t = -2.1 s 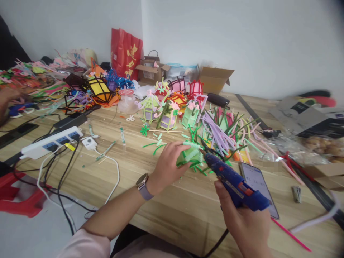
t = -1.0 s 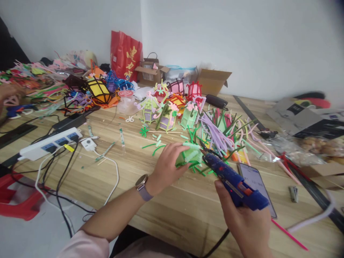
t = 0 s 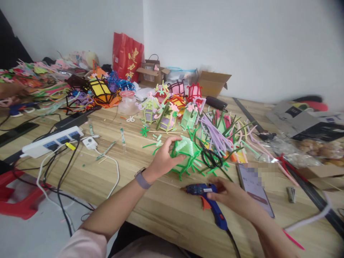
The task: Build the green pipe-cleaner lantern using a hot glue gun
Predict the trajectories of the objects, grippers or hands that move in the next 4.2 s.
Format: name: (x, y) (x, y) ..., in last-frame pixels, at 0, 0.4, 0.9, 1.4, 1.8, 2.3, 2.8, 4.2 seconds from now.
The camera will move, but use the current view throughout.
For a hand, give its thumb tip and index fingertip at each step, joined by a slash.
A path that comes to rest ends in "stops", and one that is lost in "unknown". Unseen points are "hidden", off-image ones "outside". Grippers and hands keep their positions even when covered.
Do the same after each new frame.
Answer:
left hand: (184, 157)/(181, 141) (186, 158)/(184, 145) (181, 150)/(181, 150) (183, 150)/(182, 151) (182, 150)/(182, 152) (182, 149)/(182, 152) (184, 150)/(184, 153) (189, 162)/(185, 144)
right hand: (206, 189)/(210, 185) (191, 150)/(192, 149) (190, 149)/(190, 153) (190, 150)/(190, 154) (189, 152)/(188, 155) (190, 152)/(187, 155) (191, 150)/(190, 155) (189, 144)/(186, 143)

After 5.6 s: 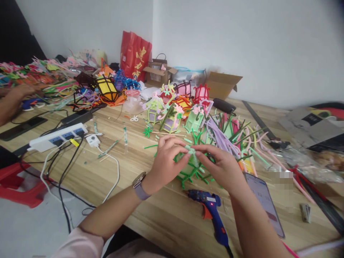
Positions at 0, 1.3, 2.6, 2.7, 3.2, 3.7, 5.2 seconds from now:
green pipe-cleaner lantern: (188, 163) (189, 164) (179, 165) (179, 165) (179, 165) (181, 166) (182, 167)
left hand: (190, 153)/(190, 155) (191, 153)/(190, 156) (187, 153)/(190, 151) (185, 154)/(188, 152) (185, 155)/(187, 152) (188, 155)/(189, 151) (186, 152)/(188, 146)
right hand: (196, 152)/(189, 150) (194, 153)/(190, 152) (189, 157)/(186, 154) (187, 157)/(184, 154) (186, 155)/(184, 153) (188, 155)/(186, 153) (190, 155)/(186, 154)

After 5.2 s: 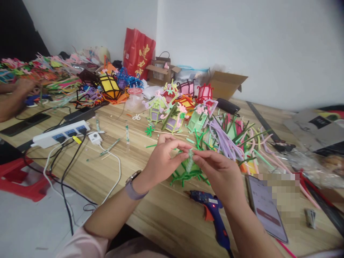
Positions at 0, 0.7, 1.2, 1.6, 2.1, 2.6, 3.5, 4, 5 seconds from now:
green pipe-cleaner lantern: (185, 168) (184, 167) (184, 168) (183, 162) (177, 173) (179, 161) (175, 155) stops
short mint-green pipe-cleaner piece: hidden hidden hidden hidden hidden hidden hidden (206, 150) (191, 143)
left hand: (190, 153)/(191, 147) (188, 153)/(189, 145) (188, 154)/(190, 147) (183, 147)/(184, 142) (187, 158)/(184, 151) (182, 152)/(182, 151) (174, 142)/(173, 143) (173, 138)/(172, 139) (187, 160)/(183, 134)
right hand: (193, 157)/(189, 155) (191, 157)/(188, 153) (191, 159)/(189, 156) (205, 150)/(199, 146) (187, 161)/(184, 158) (193, 156)/(192, 156) (208, 158)/(207, 162) (206, 155)/(204, 154) (190, 147)/(191, 135)

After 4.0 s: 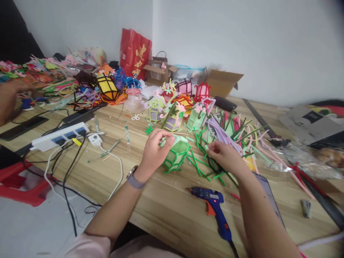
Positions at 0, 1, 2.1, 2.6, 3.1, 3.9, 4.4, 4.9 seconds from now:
short mint-green pipe-cleaner piece: (206, 148) (191, 141) (183, 141) (184, 145) (185, 145) (185, 146) (188, 144) (189, 144)
left hand: (173, 137)/(172, 138) (188, 157)/(183, 133) (182, 144)/(180, 144) unknown
right hand: (206, 152)/(205, 152) (190, 145)/(192, 133) (183, 146)/(185, 146) (183, 148)/(185, 147) (184, 152)/(187, 149) (185, 152)/(187, 149) (213, 200)/(199, 196) unknown

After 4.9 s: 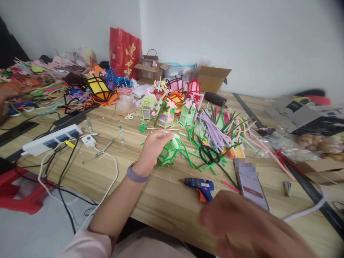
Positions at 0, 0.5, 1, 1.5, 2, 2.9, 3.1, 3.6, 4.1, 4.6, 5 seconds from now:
green pipe-cleaner lantern: (169, 150) (168, 150) (168, 151) (168, 153) (170, 153) (173, 147) (172, 145) (171, 144) (166, 142) stops
blue hot glue gun: (204, 188) (204, 190) (233, 175) (224, 167) (222, 172) (201, 157) (205, 160) (219, 167) (208, 165) stops
short mint-green pipe-cleaner piece: (177, 137) (177, 136) (179, 139) (179, 141) (180, 142) hidden hidden (204, 196) stops
left hand: (175, 133)/(173, 140) (174, 130)/(170, 143) (179, 136)/(174, 147) (178, 138)/(174, 150) (180, 143)/(172, 154) (176, 158)/(171, 152) (173, 155)/(171, 144) (178, 155)/(167, 130) (172, 149)/(160, 128) stops

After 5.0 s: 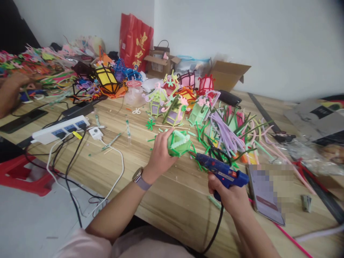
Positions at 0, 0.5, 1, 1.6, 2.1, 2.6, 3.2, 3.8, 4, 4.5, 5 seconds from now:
blue hot glue gun: (222, 172) (226, 175) (227, 177) stops
right hand: (206, 174)/(213, 190) (210, 173)/(207, 180) (209, 176)/(209, 186) (207, 175)/(216, 198) (206, 176)/(214, 199) (205, 177)/(215, 201) (205, 177)/(215, 199) (205, 177)/(215, 199) (205, 177)/(214, 200) (206, 176)/(210, 194) (208, 175)/(202, 179)

